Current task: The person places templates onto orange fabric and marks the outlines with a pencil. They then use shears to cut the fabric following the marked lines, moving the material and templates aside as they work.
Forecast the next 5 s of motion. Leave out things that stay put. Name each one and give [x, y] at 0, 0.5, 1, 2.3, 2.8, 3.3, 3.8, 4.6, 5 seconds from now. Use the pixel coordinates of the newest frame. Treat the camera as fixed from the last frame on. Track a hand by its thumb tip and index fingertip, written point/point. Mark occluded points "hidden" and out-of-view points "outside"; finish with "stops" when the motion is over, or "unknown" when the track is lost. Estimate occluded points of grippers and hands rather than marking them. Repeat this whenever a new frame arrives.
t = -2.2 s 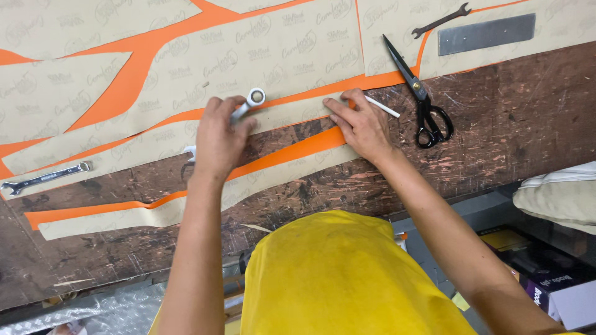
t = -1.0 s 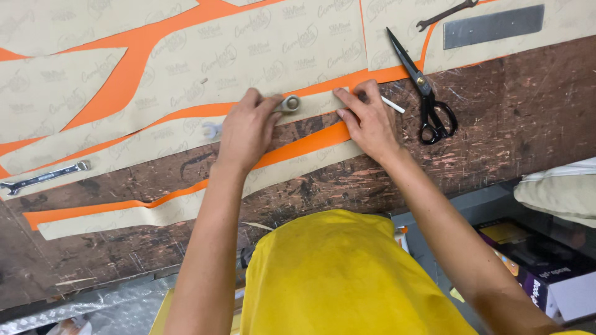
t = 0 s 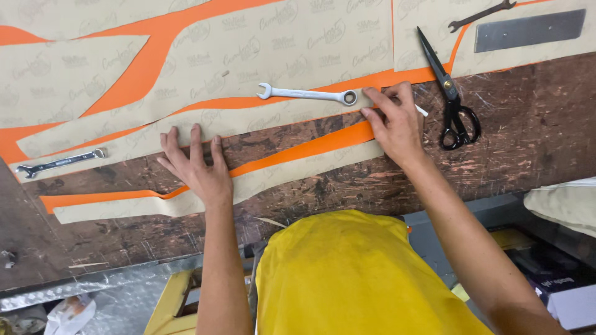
silver ratchet wrench: [307, 94] [307, 94] [308, 96] [321, 99] stops
long narrow beige template strip: [191, 125] [192, 125] [192, 127] [199, 121] [200, 122] [200, 122] [202, 121] stops
left hand: [217, 140]/[198, 128] [262, 129]/[255, 117] [264, 126]/[260, 111] [265, 126]/[261, 110] [265, 126]/[261, 111] [266, 126]/[262, 111] [267, 125]/[263, 111] [269, 128]/[265, 113] [287, 138]/[284, 122]
right hand: [364, 111]/[367, 91] [369, 110]/[371, 88] [332, 97]/[330, 85] [374, 102]/[375, 84] [378, 88]/[379, 82] [379, 91]/[380, 86] [381, 90]/[379, 82] [469, 114]/[488, 90] [410, 100]/[415, 81]

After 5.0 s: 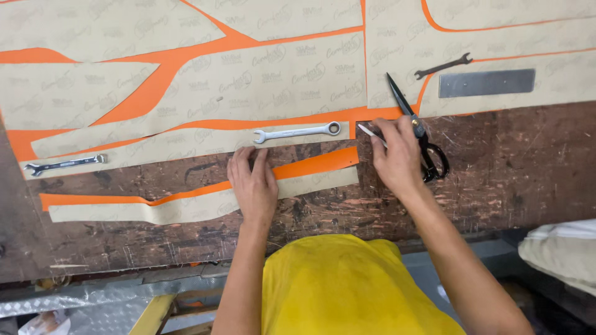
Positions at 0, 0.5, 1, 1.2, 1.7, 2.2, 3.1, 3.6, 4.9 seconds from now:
black tailor's shears: [416, 126] [422, 124] [424, 133] [416, 164] [375, 196] [363, 196] [361, 187] [367, 189] [424, 127]
left hand: [266, 164]/[264, 150] [317, 184]/[318, 169] [334, 156]/[339, 135] [339, 158]/[348, 136] [338, 158]/[349, 135] [335, 159]/[346, 138] [335, 157]/[345, 136] [339, 158]/[347, 136] [339, 142]/[332, 131]
right hand: [379, 140]/[383, 124] [429, 164]/[438, 149] [435, 175]/[438, 166] [442, 217]/[425, 210] [388, 245]/[375, 236] [367, 241]/[359, 232] [362, 230]/[357, 221] [371, 235]/[365, 226] [473, 133]/[457, 142]

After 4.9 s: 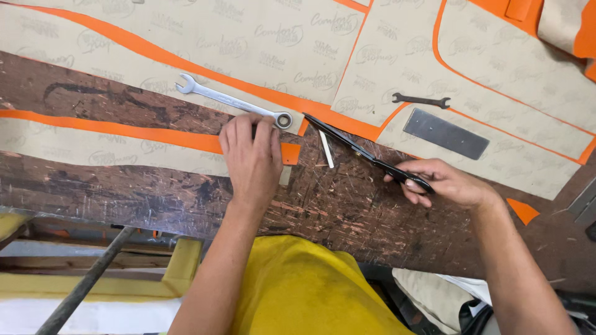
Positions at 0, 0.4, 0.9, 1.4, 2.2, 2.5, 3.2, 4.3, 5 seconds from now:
black tailor's shears: [368, 155] [373, 140] [367, 136] [364, 126] [343, 117] [330, 111] [314, 106] [293, 96] [278, 89]
left hand: [275, 133]/[272, 116] [277, 142]/[278, 124] [281, 145]/[280, 124] [279, 150]/[278, 125] [278, 149]/[276, 125] [277, 150]/[276, 126] [279, 151]/[278, 127] [163, 85]/[113, 64] [167, 87]/[119, 63]
right hand: [405, 184]/[388, 181] [417, 165]/[395, 162] [412, 160]/[392, 156] [413, 147]/[393, 140] [390, 138]/[371, 135] [382, 133]/[359, 130] [362, 131]/[344, 127] [335, 115]/[318, 113] [312, 110]/[303, 104]

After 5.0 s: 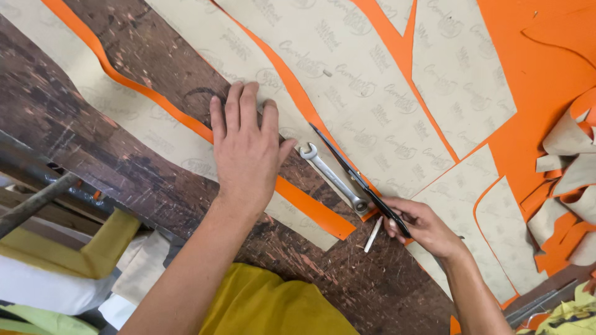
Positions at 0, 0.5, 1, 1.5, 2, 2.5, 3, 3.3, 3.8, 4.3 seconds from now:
black tailor's shears: [358, 179] [346, 173] [340, 169] [337, 163] [334, 152] [336, 135] [337, 127] [332, 117] [341, 121] [337, 112]
left hand: [292, 146]/[269, 105] [291, 146]/[269, 105] [295, 146]/[273, 104] [298, 144]/[276, 105] [298, 141]/[275, 104] [299, 135]/[278, 103] [300, 133]/[280, 98] [296, 132]/[278, 94] [249, 69]/[224, 22] [247, 78]/[219, 29]
right hand: [385, 220]/[372, 203] [374, 217]/[360, 203] [366, 218]/[353, 200] [359, 210]/[348, 194] [361, 196]/[346, 182] [372, 177]/[356, 167] [368, 163]/[353, 153] [367, 154]/[350, 148] [376, 164]/[361, 148] [378, 151]/[364, 134]

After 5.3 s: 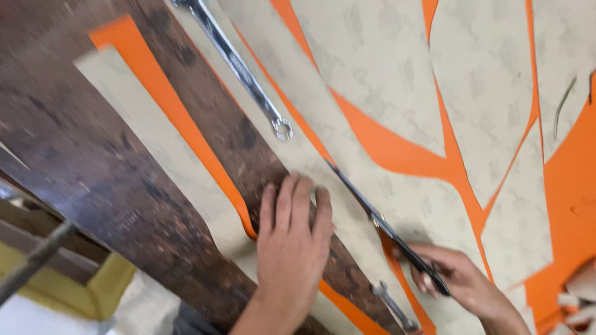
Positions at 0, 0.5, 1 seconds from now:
black tailor's shears: [379, 221] [380, 222] [367, 198]
left hand: [335, 226]/[322, 191] [340, 223]/[313, 177] [265, 142]/[195, 54]
right hand: [418, 276]/[401, 248] [421, 278]/[406, 255] [404, 255]/[390, 233]

